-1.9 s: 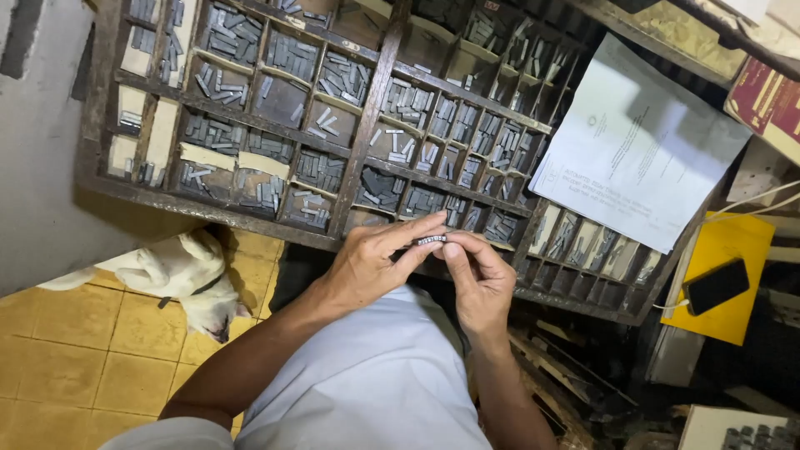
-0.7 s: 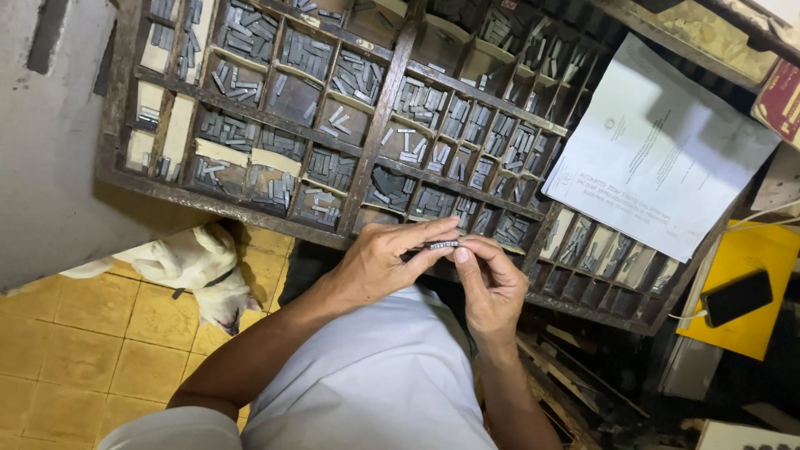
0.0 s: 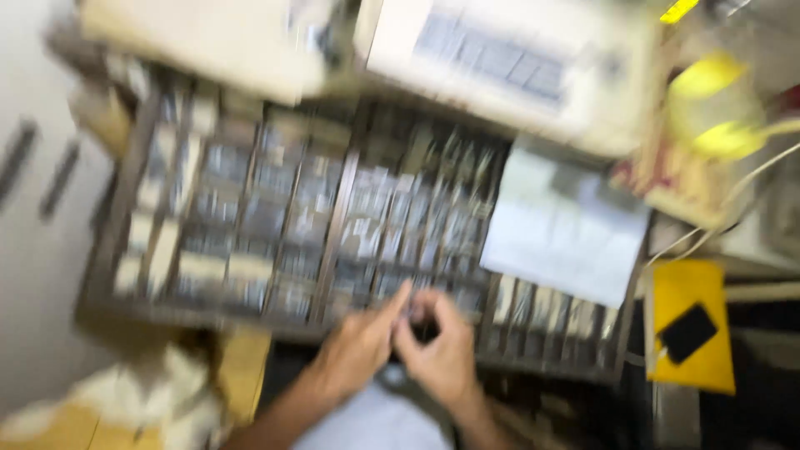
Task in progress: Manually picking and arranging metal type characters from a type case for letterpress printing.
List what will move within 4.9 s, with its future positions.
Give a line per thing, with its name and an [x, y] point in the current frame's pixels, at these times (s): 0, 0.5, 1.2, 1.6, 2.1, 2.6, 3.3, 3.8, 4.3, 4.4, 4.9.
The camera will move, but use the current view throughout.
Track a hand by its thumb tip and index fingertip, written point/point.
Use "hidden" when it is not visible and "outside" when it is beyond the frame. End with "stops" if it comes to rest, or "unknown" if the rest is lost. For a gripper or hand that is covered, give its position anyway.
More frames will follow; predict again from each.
long row of metal type: [414, 312] [433, 311] [586, 18] [541, 22] [519, 14] [519, 14] hidden hidden hidden hidden hidden
left hand: [392, 326]/[404, 285] [434, 357]/[430, 279] [382, 280]/[366, 235] [356, 279]/[342, 239] [346, 284]/[340, 246] [343, 288]/[339, 254] [342, 285]/[338, 262] [341, 280]/[337, 256] [326, 294]/[333, 288] [331, 308]/[331, 312] [291, 389]/[296, 387]
right hand: [403, 318]/[411, 312] [411, 309]/[419, 303] [565, 16]/[587, 10] [544, 23]/[562, 27] [587, 12]/[572, 15] [620, 53]/[605, 63] unknown

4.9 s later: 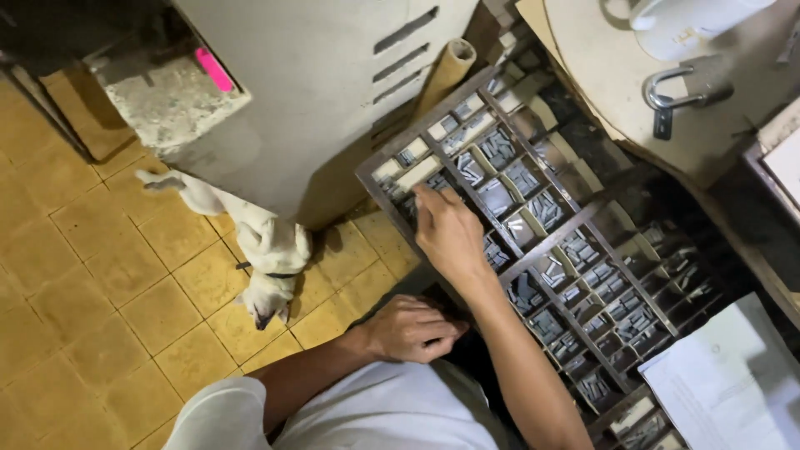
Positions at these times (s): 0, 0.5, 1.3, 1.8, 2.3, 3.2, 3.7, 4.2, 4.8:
short bunch of metal type: hidden [418, 191] [468, 297] [477, 290] [466, 273] [482, 278] [564, 346] [509, 333] [457, 301]
left hand: [459, 334]/[458, 335] [424, 288]/[437, 283] [451, 300]/[474, 301] [470, 293]/[485, 291] [460, 276]/[473, 274] [476, 281]/[488, 278] [551, 352]/[569, 352] [497, 340]/[513, 331] [455, 304]/[467, 302]
right hand: [421, 205]/[414, 192] [414, 189]/[410, 184] [485, 335]/[480, 327] [514, 341]/[511, 332] [527, 339]/[525, 329] [595, 335]/[593, 326] [632, 382]/[626, 374] [519, 334]/[514, 327] [496, 290]/[494, 282]

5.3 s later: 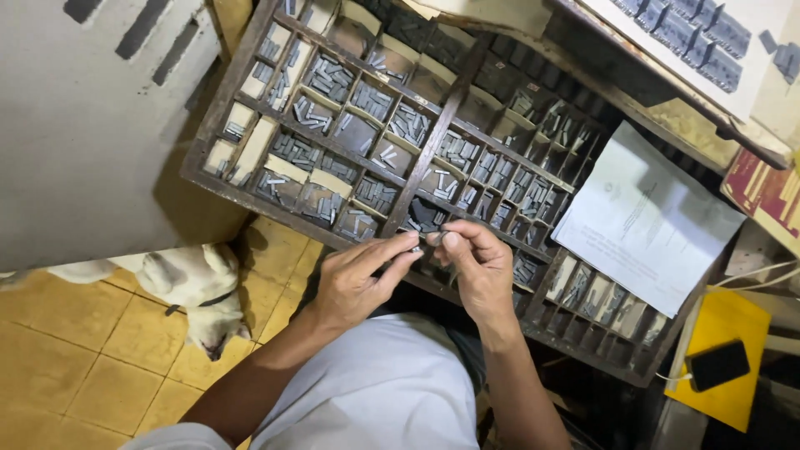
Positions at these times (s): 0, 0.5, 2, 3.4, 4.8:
short bunch of metal type: [416, 247] [427, 247] outside outside hidden
left hand: [413, 250]/[420, 238] [422, 247]/[427, 230] [421, 229]/[430, 189] [419, 227]/[427, 197] [325, 332]/[318, 333]
right hand: [447, 236]/[444, 224] [440, 249]/[431, 239] outside outside outside/[793, 198]

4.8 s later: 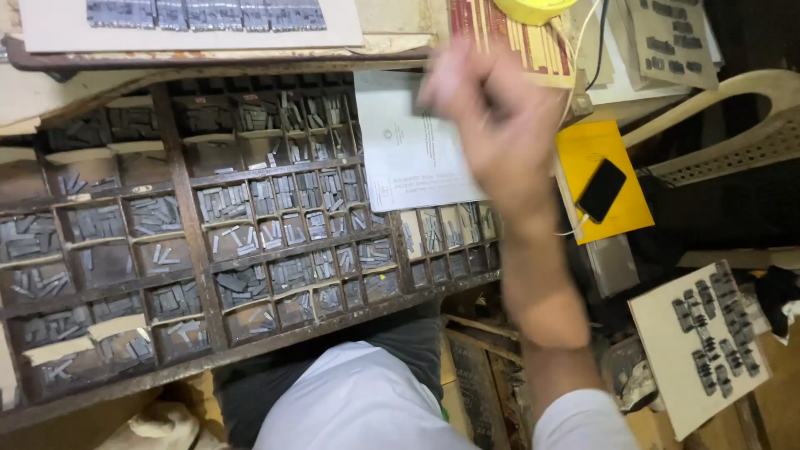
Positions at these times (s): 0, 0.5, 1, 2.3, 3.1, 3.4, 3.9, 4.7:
medium row of metal type: hidden hidden hidden hidden [163, 285] [220, 309] [270, 371] [205, 402]
left hand: [262, 429]/[260, 433] outside outside [232, 402]/[240, 398] [176, 393]/[179, 376] [186, 346]/[172, 328] [254, 395]/[256, 377] [208, 407]/[203, 394]
right hand: [435, 79]/[417, 98] [306, 291]/[300, 289] [89, 224]/[98, 228] [41, 186]/[49, 190] [157, 277]/[153, 281] [224, 309]/[215, 293] [283, 373]/[281, 374] [261, 340]/[265, 333]

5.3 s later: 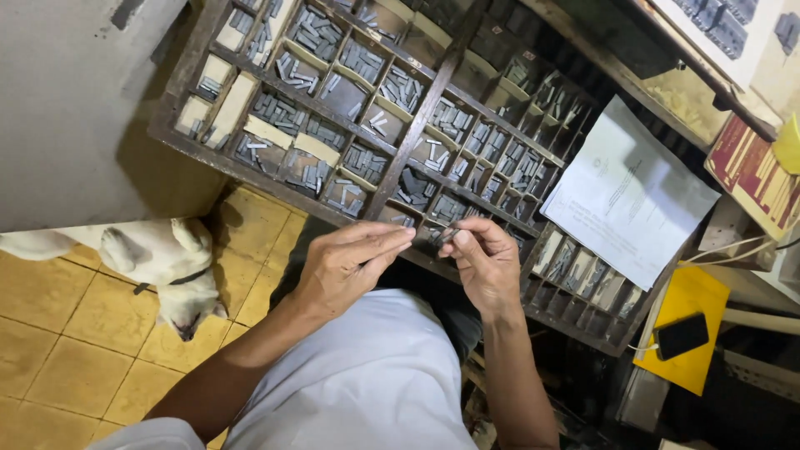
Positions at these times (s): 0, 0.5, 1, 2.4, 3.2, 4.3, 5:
medium row of metal type: [411, 238] [435, 248] [413, 227] [356, 224] [268, 213] [324, 207] [339, 202]
left hand: [404, 238]/[420, 231] [424, 253]/[439, 240] [405, 231]/[420, 226] [349, 229]/[356, 220] [272, 225]/[270, 217] [316, 208]/[303, 177] [339, 206]/[345, 196]
right hand: [459, 235]/[458, 223] [439, 248]/[434, 236] [476, 189]/[478, 185] [291, 129]/[284, 124] [274, 152]/[266, 150] [343, 193]/[335, 199] [390, 237]/[379, 234]

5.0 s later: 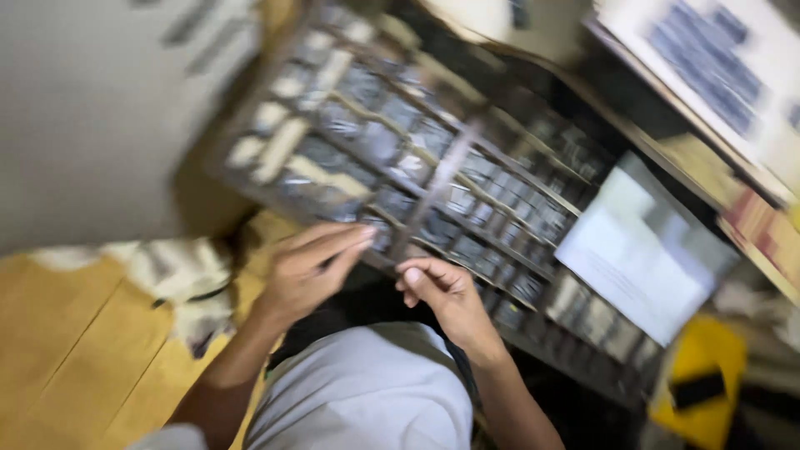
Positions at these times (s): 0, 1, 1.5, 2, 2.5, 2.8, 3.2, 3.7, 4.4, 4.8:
medium row of metal type: [371, 238] [432, 225] [442, 243] [456, 257] [476, 265] [472, 253] [406, 189] [402, 182] [426, 211] [446, 235]
left hand: [370, 241]/[378, 233] [425, 226]/[436, 227] [443, 243]/[454, 229] [457, 257]/[472, 242] [473, 268]/[491, 257] [465, 252]/[483, 244] [402, 193]/[413, 184] [400, 192]/[405, 178] [427, 212]/[436, 194] [443, 234]/[461, 218]
right hand: [412, 272]/[402, 268] [514, 233]/[514, 233] [511, 267]/[511, 254] [502, 272]/[498, 263] [484, 265]/[476, 264] [485, 266]/[477, 251] [466, 145]/[460, 137] [422, 69]/[422, 72] [466, 203]/[459, 195] [456, 230]/[450, 228]

